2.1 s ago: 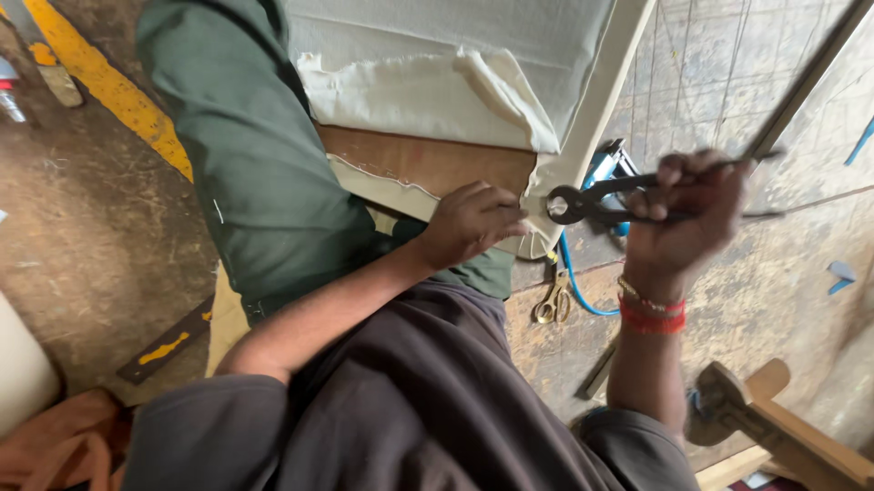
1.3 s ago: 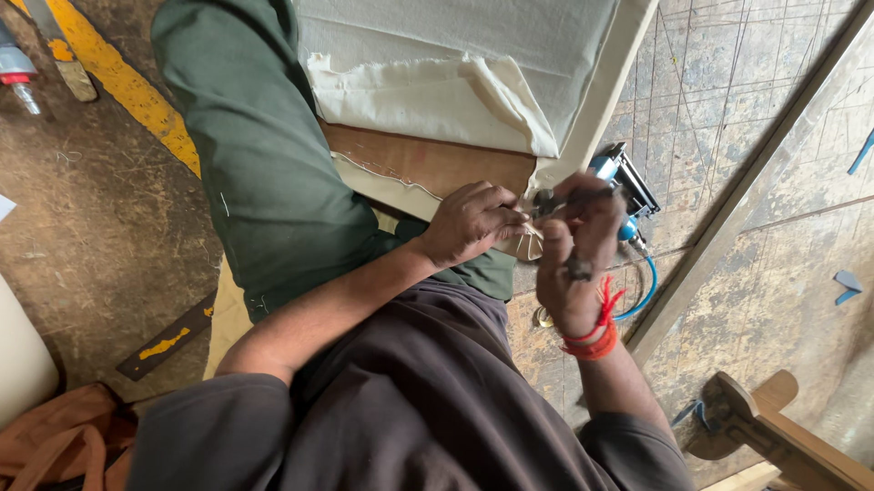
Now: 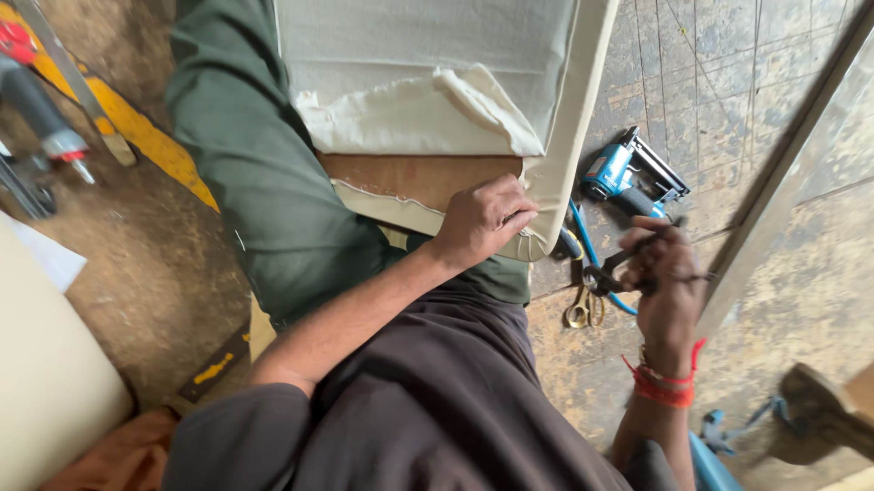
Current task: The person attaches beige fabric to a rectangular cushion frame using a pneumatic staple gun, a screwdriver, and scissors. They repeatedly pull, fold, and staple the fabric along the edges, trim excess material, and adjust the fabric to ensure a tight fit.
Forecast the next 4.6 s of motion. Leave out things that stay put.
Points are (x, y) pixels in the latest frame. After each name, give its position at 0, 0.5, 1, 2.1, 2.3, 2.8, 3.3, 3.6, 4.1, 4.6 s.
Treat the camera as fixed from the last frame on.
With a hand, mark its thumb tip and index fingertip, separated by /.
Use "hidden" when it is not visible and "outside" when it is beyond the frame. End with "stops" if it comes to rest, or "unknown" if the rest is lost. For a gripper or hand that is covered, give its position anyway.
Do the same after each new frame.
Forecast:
black metal pincers: (631, 270) (557, 264) (554, 262) (537, 313) stops
screwdriver with black and yellow handle: hidden (562, 228) (562, 228) (562, 228) (562, 228) (613, 284) (585, 240) (586, 238) (591, 225) (562, 252)
left hand: (532, 217)/(532, 210) (530, 214)/(512, 216) (519, 193)/(514, 195) (507, 186)/(500, 184) (512, 187)/(504, 188) (477, 174)/(472, 157) (481, 97)/(464, 38) (476, 90)/(467, 38) (467, 74)/(467, 30) (467, 73)/(473, 33)
right hand: (681, 243)/(644, 226) (550, 263)/(562, 256) (550, 263)/(555, 256) (588, 245)/(595, 240) (591, 250)/(597, 241) (615, 312)/(621, 287) (605, 266)/(603, 231) (611, 266)/(601, 231) (607, 259)/(604, 220) (570, 267)/(563, 243)

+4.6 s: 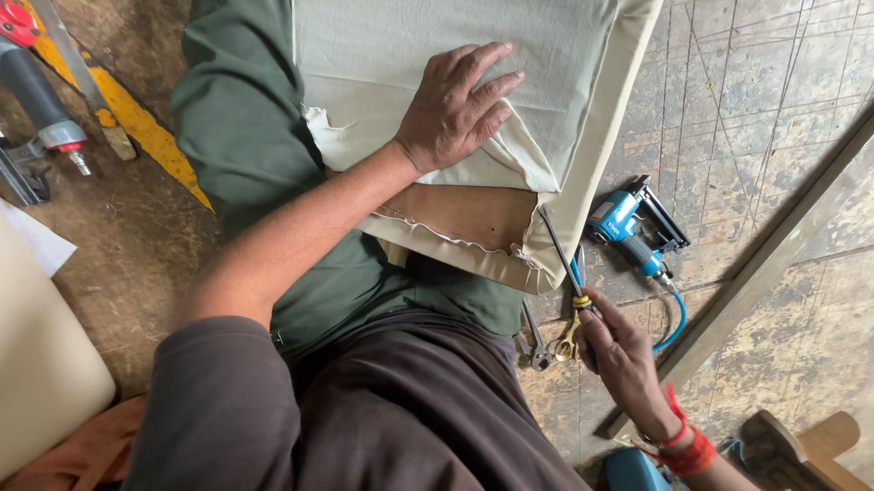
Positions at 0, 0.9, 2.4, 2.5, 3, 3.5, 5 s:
screwdriver with black and yellow handle: (582, 301) (579, 299) (576, 304) (567, 303) (580, 326) (598, 333) (632, 323)
cushion frame covered in beige fabric: (462, 109) (449, 89) (449, 102) stops
left hand: (504, 109)/(517, 71) (500, 104)/(515, 68) (525, 252)/(545, 258) (532, 261)/(548, 253) (553, 249)/(563, 204) (479, 219)/(487, 225) (655, 291)/(620, 287)
right hand: (585, 314)/(579, 287) (591, 300)/(572, 330) (591, 302)/(566, 326) (567, 318)/(556, 320) (567, 349)/(585, 325) (599, 363)/(612, 319) (636, 359)/(633, 321)

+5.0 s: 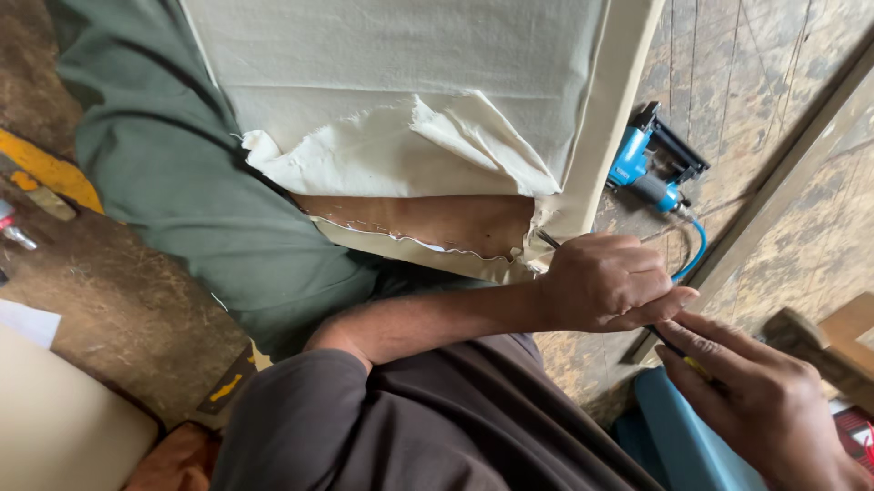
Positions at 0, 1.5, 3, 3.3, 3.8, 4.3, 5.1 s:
screwdriver with black and yellow handle: (658, 331) (603, 309) (567, 327) (612, 310) (605, 324) (606, 334) (621, 330)
left hand: (683, 304)/(643, 296) (656, 289)/(612, 287) (486, 242)/(490, 245) (498, 229)/(502, 221) (493, 215)/(504, 213) (621, 338)/(603, 303) (655, 298)/(608, 298)
right hand: (664, 367)/(659, 326) (614, 292)/(607, 330) (588, 336)/(560, 338) (618, 343)/(618, 306) (618, 359)/(620, 313) (619, 363)/(611, 310) (640, 368)/(636, 323)

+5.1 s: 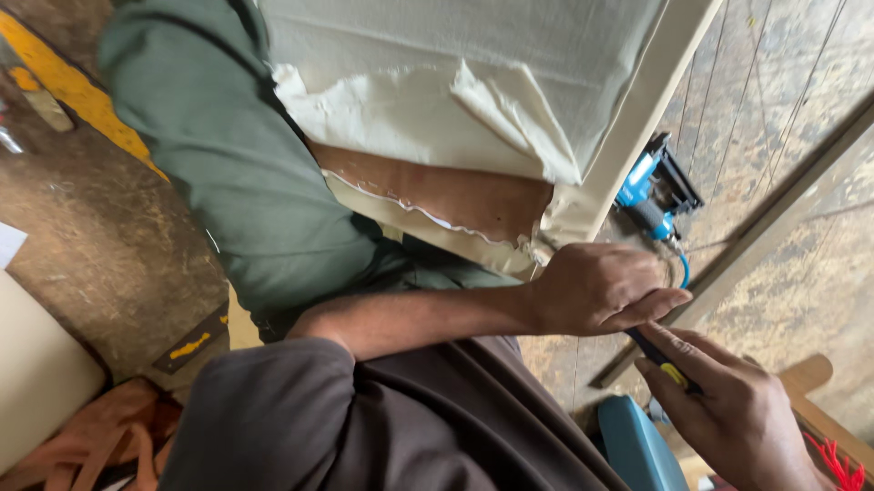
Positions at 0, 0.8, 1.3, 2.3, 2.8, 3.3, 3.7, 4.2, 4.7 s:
screwdriver with black and yellow handle: (634, 331) (629, 316) (622, 327) (605, 312) (602, 313) (601, 300) (597, 293) (600, 285) (597, 293)
left hand: (673, 303)/(624, 299) (664, 281)/(623, 282) (655, 302)/(609, 296) (642, 291)/(599, 287) (640, 304)/(601, 293) (483, 244)/(484, 254) (509, 230)/(494, 229) (538, 246)/(527, 246) (531, 251)/(523, 234)
right hand: (648, 370)/(648, 326) (641, 343)/(639, 312) (626, 349)/(629, 323) (614, 318)/(608, 326) (588, 316)/(596, 306) (615, 291)/(591, 323) (608, 307)/(582, 308) (579, 301)/(598, 299) (576, 297)/(582, 283)

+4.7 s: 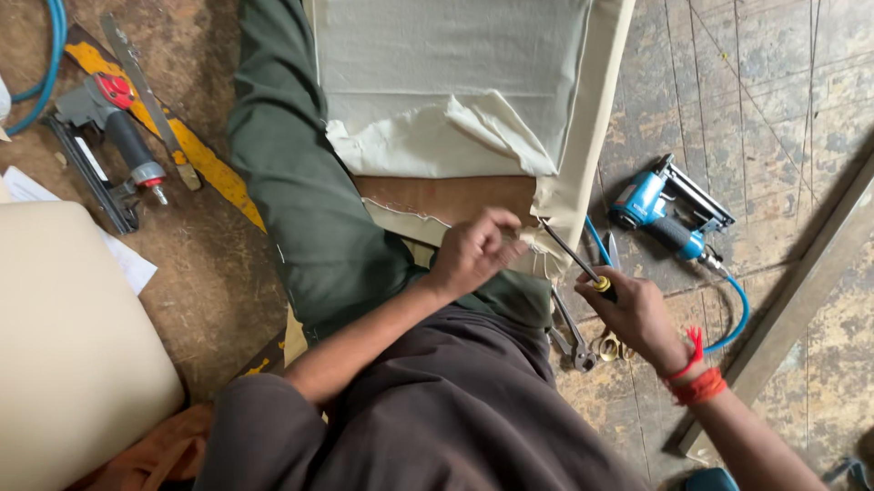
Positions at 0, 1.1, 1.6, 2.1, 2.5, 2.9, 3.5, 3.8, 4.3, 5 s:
screwdriver with black and yellow handle: (601, 284) (598, 323) (598, 318) (592, 311) (604, 297) (614, 302) (559, 281) (618, 252) (613, 302) (604, 288)
left hand: (519, 237)/(512, 225) (545, 229)/(538, 209) (509, 190)/(512, 196) (545, 228)/(545, 220) (484, 187)/(497, 197) (537, 252)/(537, 244) (541, 254)/(542, 247) (533, 254)/(536, 228) (527, 225)/(529, 199) (540, 248)/(557, 174)
right hand: (581, 289)/(586, 277) (585, 343)/(595, 317) (581, 344)/(599, 305) (579, 338)/(595, 298) (600, 328)/(613, 287) (622, 335)/(622, 292) (547, 305)/(565, 275) (628, 283)/(615, 252) (599, 330)/(601, 309) (602, 322)/(616, 295)

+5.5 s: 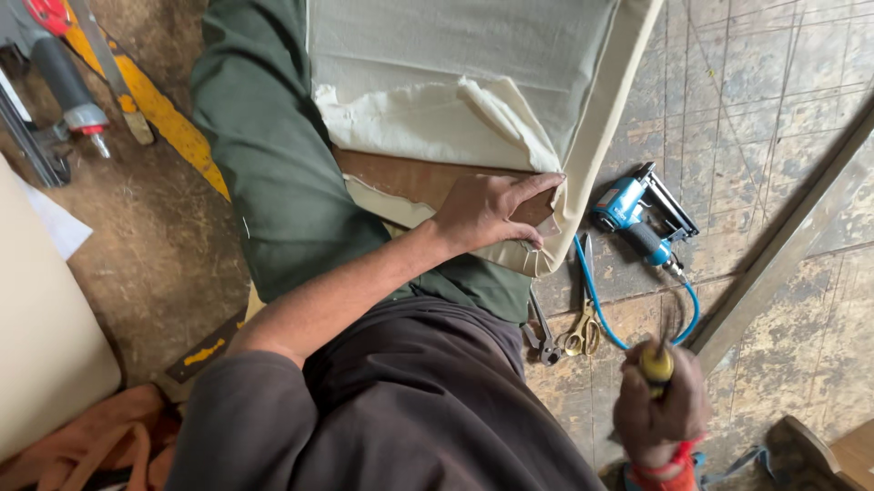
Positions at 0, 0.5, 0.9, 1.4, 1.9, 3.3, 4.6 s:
screwdriver with black and yellow handle: (657, 363) (583, 286) (579, 291) (571, 315) (571, 315) (571, 315) hidden
cushion frame covered in beige fabric: (467, 85) (481, 79) (492, 68) (441, 19) (441, 19) (648, 66) (513, 36)
left hand: (537, 245)/(562, 171) (543, 249)/(569, 160) (539, 243)/(557, 153) outside outside (574, 274)/(583, 228) (579, 322)/(584, 226)
right hand: (625, 334)/(647, 315) (588, 326)/(605, 298) (583, 314)/(592, 297) (554, 306)/(562, 298) (564, 254)/(562, 243) (596, 239)/(610, 205) (570, 311)/(589, 287)

